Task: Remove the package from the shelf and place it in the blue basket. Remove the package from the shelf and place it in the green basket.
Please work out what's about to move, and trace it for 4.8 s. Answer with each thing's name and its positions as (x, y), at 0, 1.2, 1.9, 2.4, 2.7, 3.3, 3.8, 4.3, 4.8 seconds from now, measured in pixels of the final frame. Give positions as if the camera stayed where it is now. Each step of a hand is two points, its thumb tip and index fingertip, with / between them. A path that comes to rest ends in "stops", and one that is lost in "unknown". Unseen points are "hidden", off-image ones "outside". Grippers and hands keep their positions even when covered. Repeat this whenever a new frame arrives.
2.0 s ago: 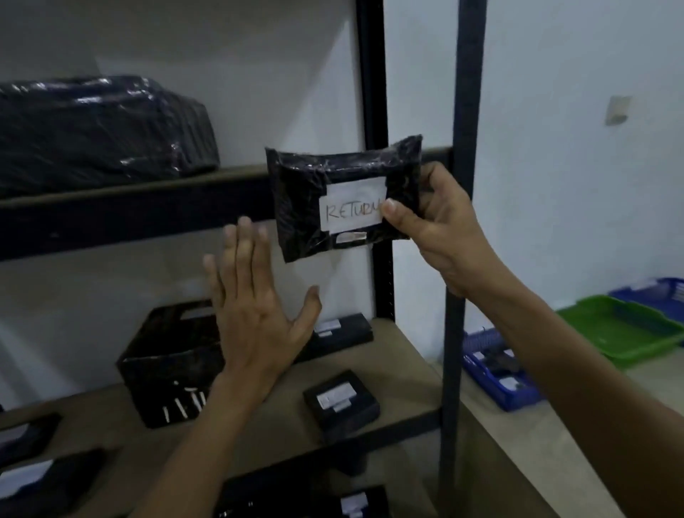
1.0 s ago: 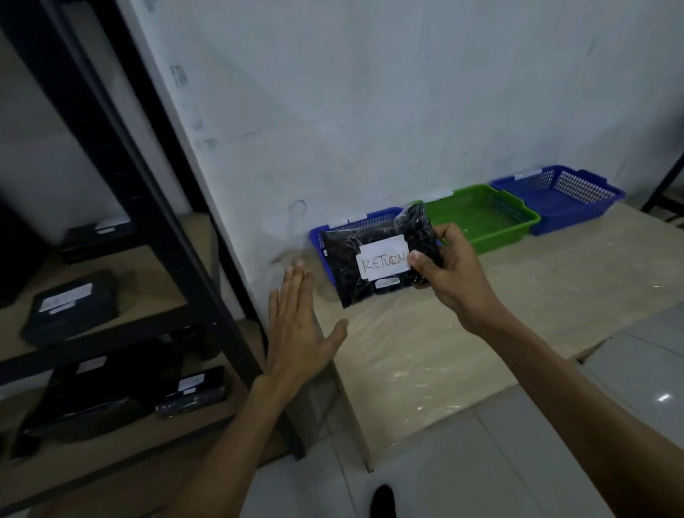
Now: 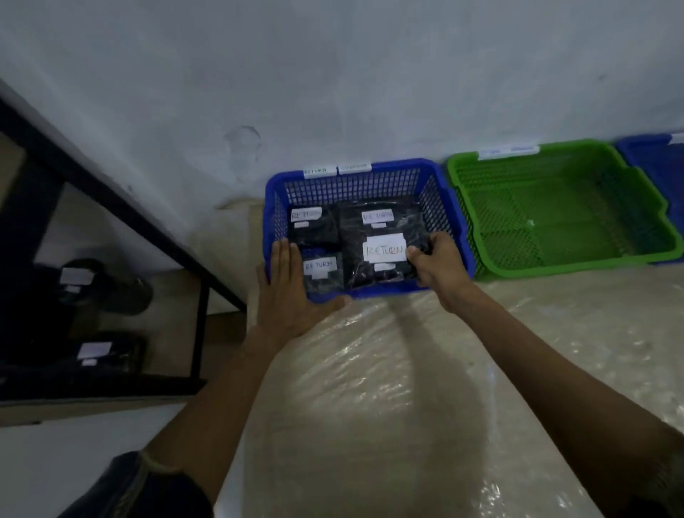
black padded pouch with RETURN label: (385, 254) (371, 271) (374, 266) stops
left hand: (347, 298)/(292, 243) (347, 297)/(280, 239) (345, 294)/(279, 233) (277, 364)/(242, 292) outside/(90, 485) unknown
right hand: (409, 248)/(418, 244) (360, 278)/(380, 260) (366, 273)/(381, 254) (337, 358)/(350, 303) outside/(245, 444) outside outside outside outside

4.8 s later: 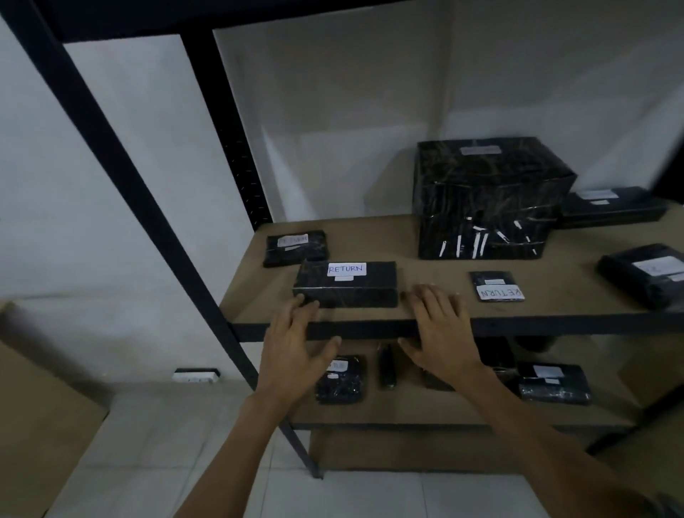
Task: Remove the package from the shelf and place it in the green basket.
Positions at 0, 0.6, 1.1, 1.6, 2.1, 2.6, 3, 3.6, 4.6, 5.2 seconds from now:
black rectangular box with RETURN label: (345, 282) (350, 280) (346, 299) (343, 305) (340, 309) (380, 315) (614, 422) outside outside outside
left hand: (339, 337)/(319, 304) (372, 303)/(353, 251) (362, 331)/(344, 272) (342, 336)/(338, 285) (337, 346)/(331, 297) (373, 336)/(370, 297) (575, 463)/(599, 410) outside outside outside
right hand: (401, 348)/(413, 300) (404, 343)/(411, 297) (403, 342)/(412, 297) (407, 343)/(413, 296) (410, 346)/(413, 298) (443, 379)/(447, 325) outside/(681, 441) outside outside outside

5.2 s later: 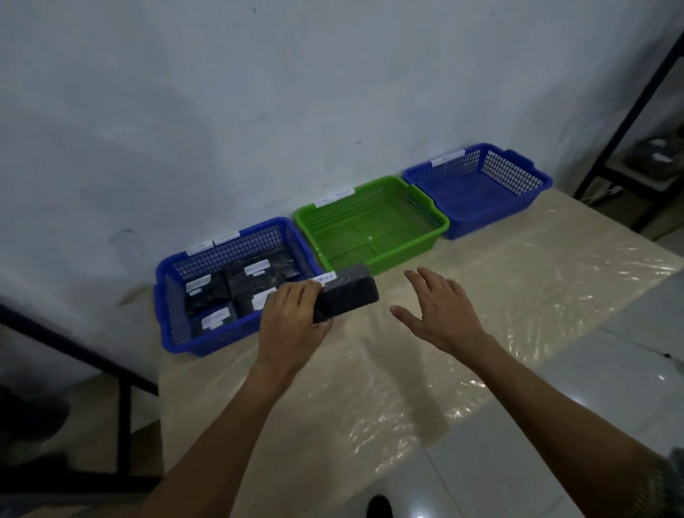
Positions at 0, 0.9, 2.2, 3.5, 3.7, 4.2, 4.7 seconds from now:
black rectangular box with RETURN label: (324, 295) (363, 232) (343, 225) (343, 238) (343, 238) (343, 238) hidden
left hand: (323, 320)/(316, 291) (367, 249)/(358, 230) (349, 235)/(338, 220) outside outside unknown
right hand: (392, 303)/(410, 270) (419, 244)/(423, 247) (419, 243)/(419, 243) outside/(287, 454) outside unknown

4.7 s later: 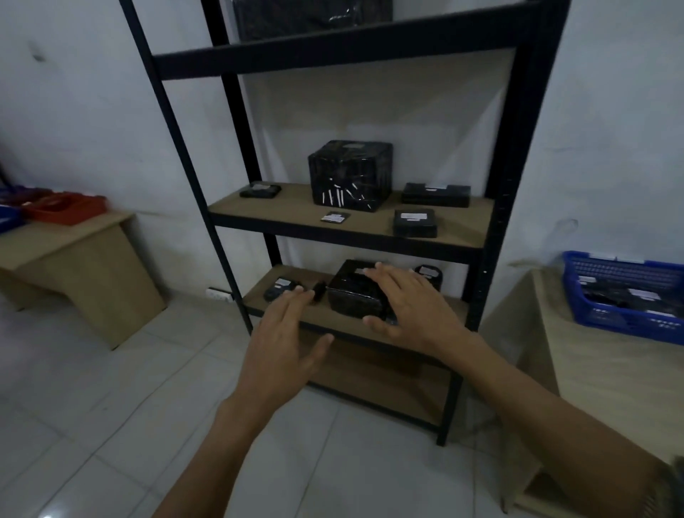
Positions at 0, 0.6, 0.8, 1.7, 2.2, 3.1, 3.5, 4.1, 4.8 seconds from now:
small black wrapped packet with RETURN label: (260, 189) (260, 189) (260, 189) (262, 188) (261, 192) (252, 206) (272, 228) (356, 278) (617, 351)
left hand: (333, 335)/(313, 293) (257, 252)/(252, 226) (250, 241)/(247, 220) (271, 200)/(270, 181) (267, 200)/(271, 187) (251, 215)/(263, 200) (270, 241)/(286, 218) (352, 303)/(381, 265) (618, 386)/(626, 333)
right hand: (362, 317)/(364, 264) (284, 247)/(288, 215) (269, 235)/(276, 209) (264, 228)/(279, 219) (264, 228)/(280, 218) (278, 247)/(282, 223) (298, 272)/(306, 247) (390, 347)/(414, 315) (646, 423)/outside

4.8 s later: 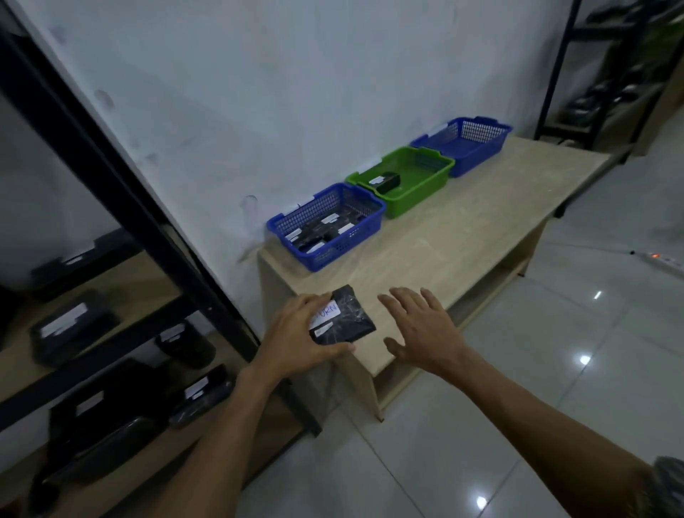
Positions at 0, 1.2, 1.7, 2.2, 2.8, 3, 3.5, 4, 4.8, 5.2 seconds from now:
small black wrapped packet with RETURN label: (336, 318) (420, 162) (409, 157) (398, 188) (396, 193) (395, 193) stops
left hand: (356, 346)/(332, 290) (432, 175)/(407, 166) (420, 167)/(399, 162) (409, 200)/(389, 190) (402, 203)/(389, 198) (400, 203)/(388, 198) (400, 202)/(387, 197) (402, 201)/(385, 196) (429, 178)/(404, 166) (443, 206)/(401, 199)
right hand: (387, 342)/(384, 296) (445, 194)/(439, 176) (441, 197)/(432, 181) (435, 197)/(430, 185) (436, 197)/(430, 184) (435, 197)/(430, 185) (436, 198)/(430, 185) (437, 199)/(429, 184) (452, 192)/(436, 170) (450, 217)/(428, 193)

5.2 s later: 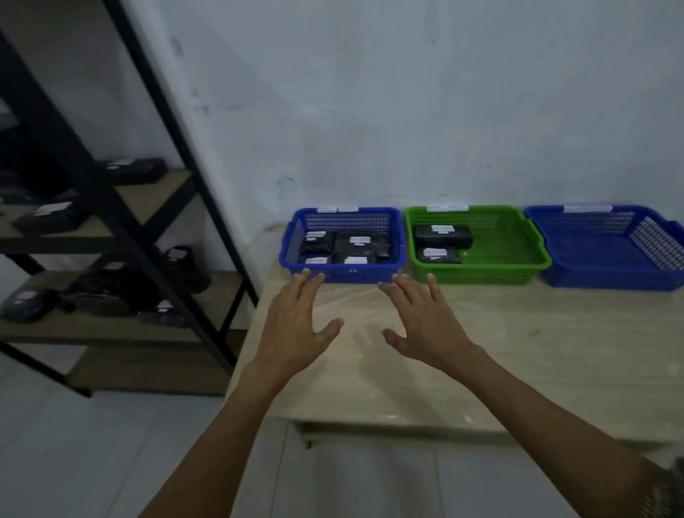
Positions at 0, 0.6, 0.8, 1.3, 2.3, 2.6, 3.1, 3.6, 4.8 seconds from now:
tiny flat black packet with RETURN label: hidden outside outside outside outside outside outside outside (291, 317)
left hand: (345, 318)/(319, 274) (78, 350)/(68, 306) (3, 326)/outside outside outside outside outside outside (305, 328)/(309, 275)
right hand: (386, 334)/(385, 287) (158, 332)/(155, 279) (73, 313)/(70, 262) outside outside outside outside outside (305, 319)/(306, 313)

